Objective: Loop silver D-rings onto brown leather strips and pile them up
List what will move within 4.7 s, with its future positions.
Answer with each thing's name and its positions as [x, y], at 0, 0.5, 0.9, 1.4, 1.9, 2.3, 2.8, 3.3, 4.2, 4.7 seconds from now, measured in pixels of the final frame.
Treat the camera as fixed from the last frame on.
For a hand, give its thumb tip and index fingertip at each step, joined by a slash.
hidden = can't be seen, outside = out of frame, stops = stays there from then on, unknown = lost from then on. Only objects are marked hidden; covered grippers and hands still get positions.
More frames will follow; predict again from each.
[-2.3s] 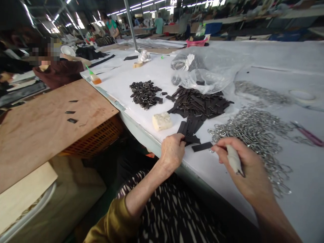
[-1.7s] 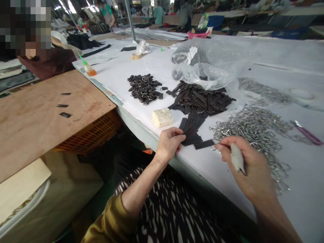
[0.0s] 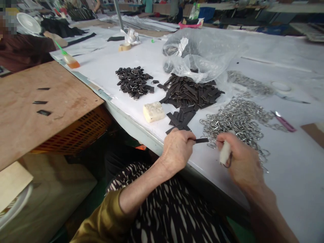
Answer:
white-handled awl: [226, 151] [244, 153] [225, 154] [222, 152] [221, 149] [229, 160] [194, 171] [192, 173] [199, 159] [198, 158]
dark brown leather strip: [200, 140] [193, 149] [191, 149] [191, 154] [192, 156] [184, 152] [176, 147] [175, 151] [173, 147] [175, 148]
silver D-ring: [213, 142] [207, 143] [197, 148] [196, 152] [198, 153] [183, 154] [178, 147] [176, 153] stops
left hand: [193, 140]/[197, 142] [193, 155]/[197, 148] [181, 153]/[195, 156] [186, 158]/[194, 158] [187, 162]/[195, 144] [187, 158]/[191, 149] [179, 149]/[178, 145] [176, 147]/[174, 150] [179, 153]/[176, 154] [176, 152]/[178, 153]
right hand: [220, 148]/[216, 142] [213, 142]/[220, 140] [203, 146]/[206, 145] [200, 147]/[203, 148] [196, 148]/[201, 146] [202, 148]/[207, 146] [189, 164]/[179, 163] [186, 167]/[175, 166] [182, 150]/[184, 148] [180, 151]/[184, 149]

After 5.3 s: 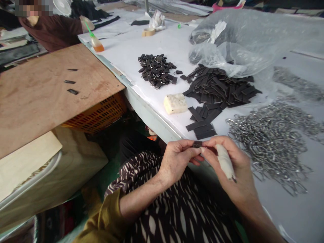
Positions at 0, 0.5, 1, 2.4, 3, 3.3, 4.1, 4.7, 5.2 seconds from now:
white-handled awl: [224, 160] [221, 161] [221, 161] [242, 161] [222, 132] [216, 114] [198, 97] [198, 99] [221, 117]
dark brown leather strip: [197, 144] [196, 144] [195, 143] [184, 140] [169, 132] [165, 124] [167, 120] stops
silver D-ring: hidden hidden hidden [187, 144] [172, 134] [168, 126] [170, 121] [168, 120] [170, 121]
left hand: [202, 149]/[206, 149] [202, 149]/[205, 150] [202, 146]/[203, 151] [187, 140]/[188, 145] [172, 131]/[173, 137] [168, 122]/[170, 129] [169, 118]/[170, 123] [167, 116]/[168, 123] [169, 119]/[170, 125]
right hand: [204, 148]/[207, 148] [202, 149]/[206, 149] [201, 148]/[206, 149] [211, 145]/[211, 144] [196, 125]/[195, 123] [189, 106]/[191, 108] [178, 95]/[182, 103] [179, 95]/[182, 101] [198, 113]/[199, 117]

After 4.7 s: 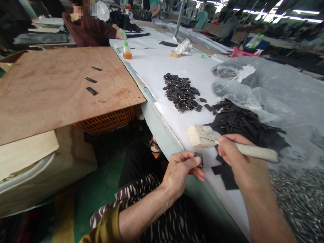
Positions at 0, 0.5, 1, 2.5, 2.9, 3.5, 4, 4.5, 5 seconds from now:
white-handled awl: [248, 151] [282, 185] [269, 184] hidden [277, 206] [244, 193] [242, 191] [239, 191] [238, 193]
dark brown leather strip: [198, 159] [202, 162] [204, 163] [199, 163] [203, 168] [205, 167] stops
silver D-ring: [202, 161] [206, 164] [208, 166] [203, 168] [207, 171] [208, 172] hidden hidden hidden
left hand: [203, 157]/[200, 164] [207, 162]/[204, 168] [209, 163]/[206, 169] [205, 164]/[200, 171] [207, 168]/[206, 173] [208, 170]/[205, 171] [209, 171]/[206, 173] [210, 170]/[211, 173] [211, 168]/[213, 174]
right hand: [220, 136]/[220, 141] [242, 165]/[242, 169] [235, 165]/[231, 169] unknown

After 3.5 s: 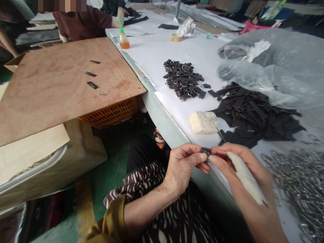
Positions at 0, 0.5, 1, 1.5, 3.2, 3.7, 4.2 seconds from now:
white-handled awl: [244, 174] [242, 173] [240, 173] [238, 175] hidden [271, 174] [271, 171]
left hand: [208, 154]/[205, 156] [209, 155]/[206, 157] [210, 154]/[212, 157] [211, 152]/[214, 158] [204, 152]/[206, 155] [209, 156]/[206, 154] [209, 159]/[208, 156]

